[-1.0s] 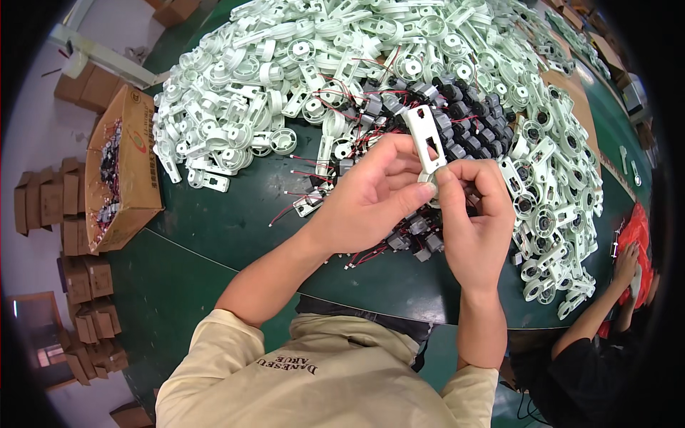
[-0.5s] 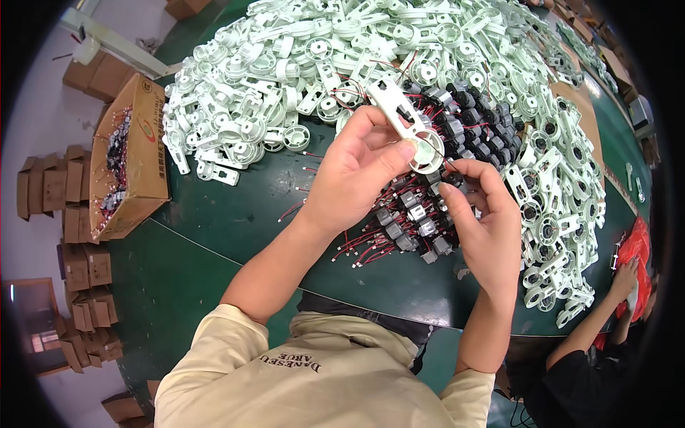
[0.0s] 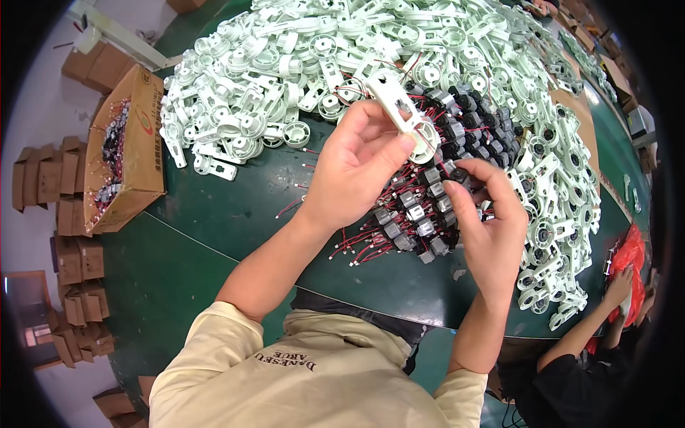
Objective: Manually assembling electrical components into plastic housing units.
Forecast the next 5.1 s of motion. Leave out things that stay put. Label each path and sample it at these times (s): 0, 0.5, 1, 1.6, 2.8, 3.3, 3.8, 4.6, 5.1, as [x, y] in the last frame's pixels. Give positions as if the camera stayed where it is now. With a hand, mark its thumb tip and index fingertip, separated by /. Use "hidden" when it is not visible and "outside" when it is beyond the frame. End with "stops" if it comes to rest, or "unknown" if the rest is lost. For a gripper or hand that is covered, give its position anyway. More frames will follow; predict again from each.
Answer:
pale green plastic housing: [404, 113] [443, 139] [439, 136] [426, 141] [456, 155] [446, 156] hidden hidden hidden
small black and gray motor with red wires: [457, 175] [455, 176] [444, 176] [426, 174] hidden [444, 189] hidden hidden hidden
small black and gray motor with red wires: hidden hidden hidden hidden hidden hidden hidden [501, 116] [439, 186]
left hand: [408, 141]/[406, 113] [430, 177]/[440, 148] [433, 183]/[444, 156] [427, 177]/[440, 150] [440, 194]/[440, 167] [447, 204]/[437, 169] [334, 90]/[319, 67] [356, 98]/[355, 88] [405, 135]/[409, 104]
right hand: [456, 188]/[465, 171] [449, 191]/[461, 168] [444, 190]/[454, 174] [440, 189]/[449, 172] [462, 180]/[461, 161] [443, 184]/[451, 162] [559, 165]/[571, 156] [505, 141]/[506, 127] [454, 165]/[447, 148]

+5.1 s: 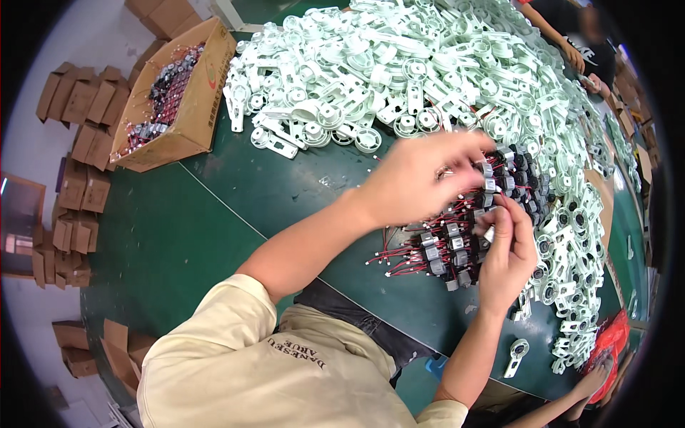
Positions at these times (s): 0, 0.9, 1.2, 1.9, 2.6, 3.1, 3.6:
pale green plastic housing: hidden hidden [492, 146] [498, 190] [496, 191] [491, 173] [485, 163]
small black and gray motor with red wires: [484, 226] [509, 238] [500, 242] hidden hidden [500, 241] [505, 225]
left hand: [473, 174]/[485, 150] [373, 63]/[377, 34] [488, 171]/[486, 167] [488, 203]/[498, 194] [490, 220]/[503, 182] [487, 191]/[488, 173] [484, 175]/[484, 159]
right hand: [502, 212]/[498, 196] [529, 219]/[526, 212] [516, 220]/[517, 213] [499, 223]/[506, 228] [502, 225]/[502, 226] [482, 236]/[505, 209] [496, 229]/[509, 218]

